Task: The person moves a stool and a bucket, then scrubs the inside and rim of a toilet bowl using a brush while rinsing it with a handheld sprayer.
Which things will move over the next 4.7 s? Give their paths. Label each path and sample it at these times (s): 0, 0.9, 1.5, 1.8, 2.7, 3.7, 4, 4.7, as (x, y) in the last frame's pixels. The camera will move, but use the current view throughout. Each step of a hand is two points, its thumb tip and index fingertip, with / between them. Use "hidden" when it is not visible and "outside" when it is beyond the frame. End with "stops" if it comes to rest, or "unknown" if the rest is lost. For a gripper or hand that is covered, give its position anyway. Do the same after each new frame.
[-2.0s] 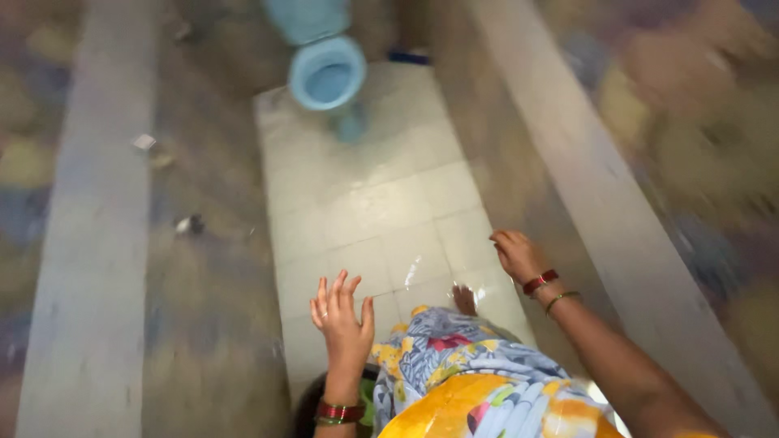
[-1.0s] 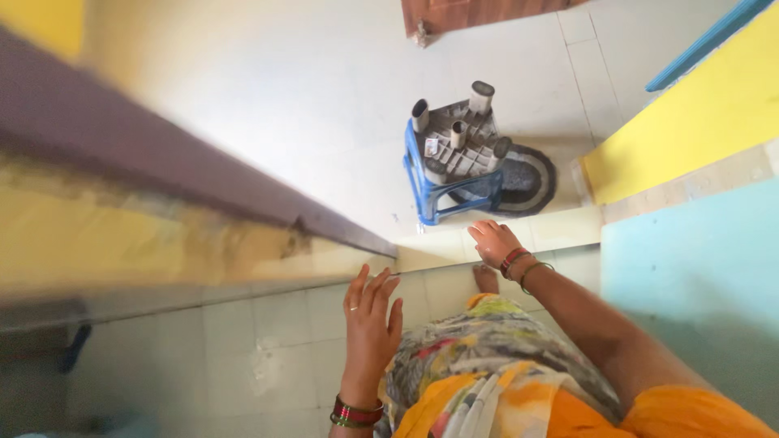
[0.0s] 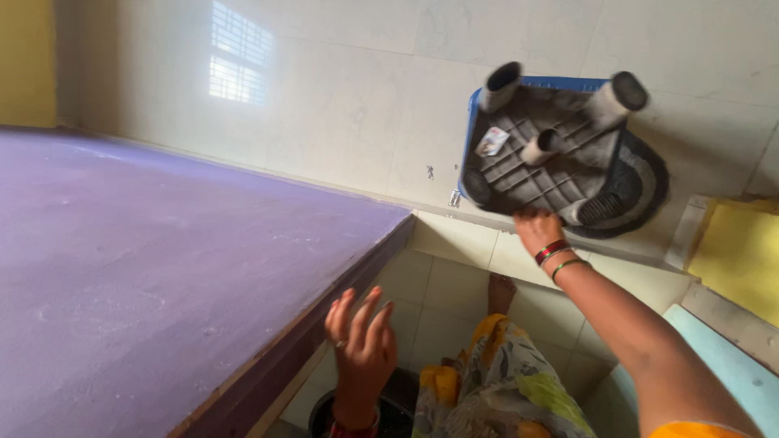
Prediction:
small grey plastic stool: (544, 150) outside (442, 293) (442, 288) outside outside outside outside
blue plastic stool: (475, 140) (475, 140) (523, 118) (500, 124) (543, 337) outside outside outside
left hand: (380, 321)/(386, 305) (422, 293)/(426, 273) (443, 328)/(441, 319) (448, 331)/(443, 330) outside outside outside outside
right hand: (526, 219)/(523, 215) (434, 281)/(455, 282) (576, 144)/(584, 143) (565, 135)/(566, 137) (651, 272)/(610, 265) (394, 436)/(392, 424) (334, 434)/(336, 419) (245, 408)/(266, 389)

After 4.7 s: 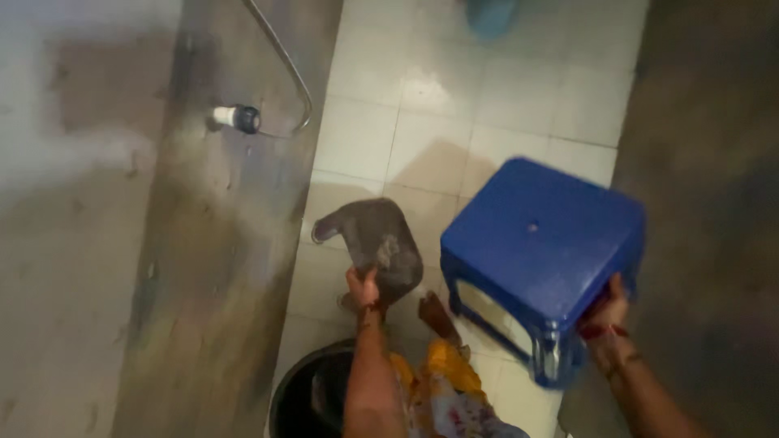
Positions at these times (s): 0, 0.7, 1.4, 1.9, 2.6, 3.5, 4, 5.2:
small grey plastic stool: (375, 248) (346, 275) (331, 279) (354, 270) (337, 304) stops
blue plastic stool: (542, 258) (480, 127) (493, 132) (474, 217) stops
left hand: (373, 267)/(355, 262) (351, 298)/(342, 296) (344, 296)/(328, 297) (364, 297)/(345, 280) (446, 333)/(428, 305) (490, 233)/(467, 188) (527, 125)/(494, 81) outside
right hand: (617, 269)/(587, 265) (508, 174)/(526, 163) (532, 196)/(514, 174) (462, 215)/(457, 183) (587, 244)/(596, 209) (701, 78)/(754, 10) outside outside

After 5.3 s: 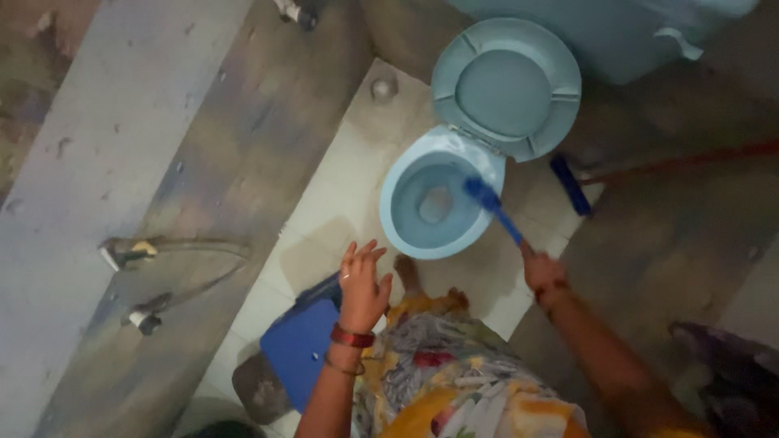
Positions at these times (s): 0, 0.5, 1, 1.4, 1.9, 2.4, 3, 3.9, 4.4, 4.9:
blue toilet brush: (497, 212) (504, 195) (471, 172) (463, 175) (379, 174) (386, 153) (389, 177) (497, 195) (472, 202) (458, 204)
chrome handheld sprayer: (122, 254) (122, 254) (122, 254) (122, 254) hidden hidden hidden (213, 184) (284, 197) (326, 221)
left hand: (385, 274)/(380, 248) (387, 276)/(396, 252) (338, 305)/(342, 286) (336, 313)/(339, 299) (323, 277)/(319, 263) (339, 213)/(325, 194) (355, 182)/(350, 163) (253, 183)/(224, 189) (312, 181)/(314, 168) (362, 201)/(356, 199)
right hand: (531, 254)/(527, 239) (539, 231)/(545, 240) (508, 220)/(500, 199) (499, 226)/(492, 205) (422, 227)/(416, 202) (413, 216)/(416, 196) (419, 240)/(422, 219) (498, 246)/(505, 238) (470, 266)/(483, 251) (464, 272)/(475, 254)

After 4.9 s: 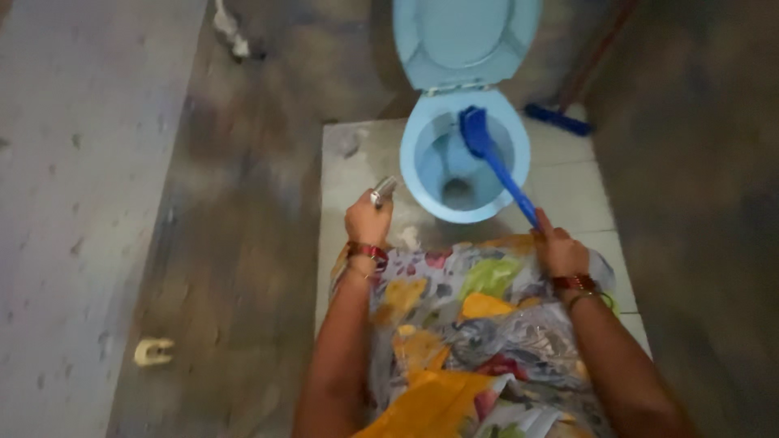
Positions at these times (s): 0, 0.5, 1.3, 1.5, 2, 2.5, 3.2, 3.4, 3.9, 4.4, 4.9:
blue toilet brush: (493, 162) (470, 107) hidden hidden hidden (476, 107) (550, 177) (547, 186) (473, 156) (453, 163) (447, 145)
chrome handheld sprayer: (381, 193) (256, 374) (264, 400) (229, 434) (257, 432) outside (466, 182) (421, 182) (420, 163) (443, 174) (443, 188)
black and white tap knob: (175, 337) (175, 337) outside outside outside outside hidden hidden hidden hidden hidden
left hand: (389, 193)/(380, 197) (268, 354)/(243, 374) (245, 387)/(252, 369) (247, 383)/(238, 393) (232, 432)/(236, 402) (202, 413)/(206, 410) (439, 178)/(444, 186) (412, 182)/(418, 183) (407, 180)/(420, 184) (433, 188)/(442, 195) (433, 199)/(437, 197)
right hand: (532, 235)/(537, 210) (532, 181)/(533, 159) (538, 209)/(547, 202) (523, 201)/(534, 198) (509, 186)/(520, 191) (508, 181)/(516, 161) (552, 251)/(566, 237) (554, 261)/(566, 244) (509, 211)/(509, 189) (496, 213)/(492, 190) (475, 205)/(480, 184)

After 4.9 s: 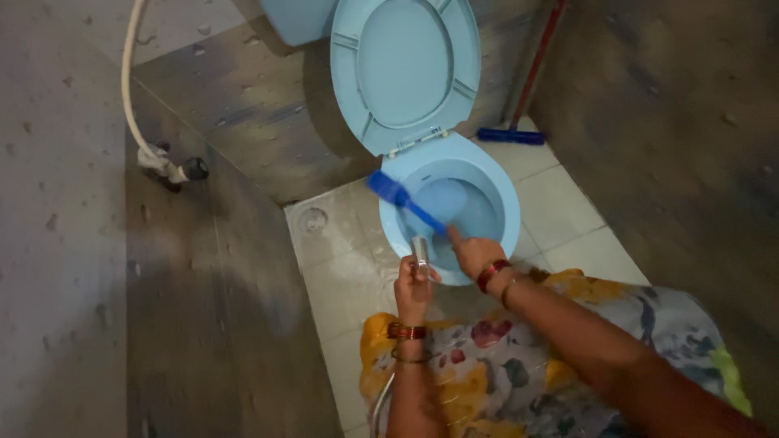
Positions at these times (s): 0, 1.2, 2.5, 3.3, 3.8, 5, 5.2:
blue toilet brush: (409, 204) (497, 152) (469, 157) (446, 205) (446, 196) (478, 239) (519, 193)
chrome handheld sprayer: (421, 257) (433, 267) (417, 241) (402, 236) (396, 234) (420, 247) (416, 243)
left hand: (418, 265)/(422, 259) (428, 288)/(421, 276) (421, 258)/(408, 249) (408, 249)/(393, 239) (404, 244)/(388, 240) (419, 256)/(409, 245) (417, 255)/(405, 246)
right hand: (461, 249)/(456, 226) (535, 185)/(530, 171) (489, 193)/(490, 191) (490, 246)/(476, 221) (494, 233)/(482, 208) (540, 258)/(520, 243) (572, 228)/(557, 206)

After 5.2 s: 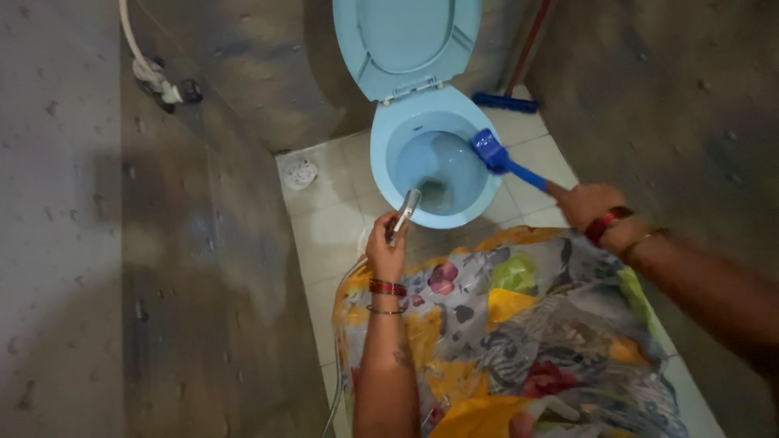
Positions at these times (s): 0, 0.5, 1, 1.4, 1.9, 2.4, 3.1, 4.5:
blue toilet brush: (511, 165) (516, 151) (512, 154) (444, 139) (477, 213) (430, 153) (522, 127) (522, 168)
chrome handheld sprayer: (404, 213) (401, 215) (402, 215) (392, 213) (384, 216) (389, 219) (392, 216) (385, 223)
left hand: (405, 225)/(393, 215) (406, 227)/(394, 217) (407, 224)/(394, 215) (398, 222)/(385, 216) (392, 221)/(376, 217) (394, 226)/(381, 220) (399, 223)/(384, 219) (392, 232)/(377, 227)
right hand: (561, 203)/(547, 181) (560, 196)/(551, 172) (549, 211)/(539, 177) (474, 176)/(470, 162) (568, 239)/(530, 220) (487, 188)/(464, 170) (578, 161)/(555, 144) (591, 204)/(572, 185)

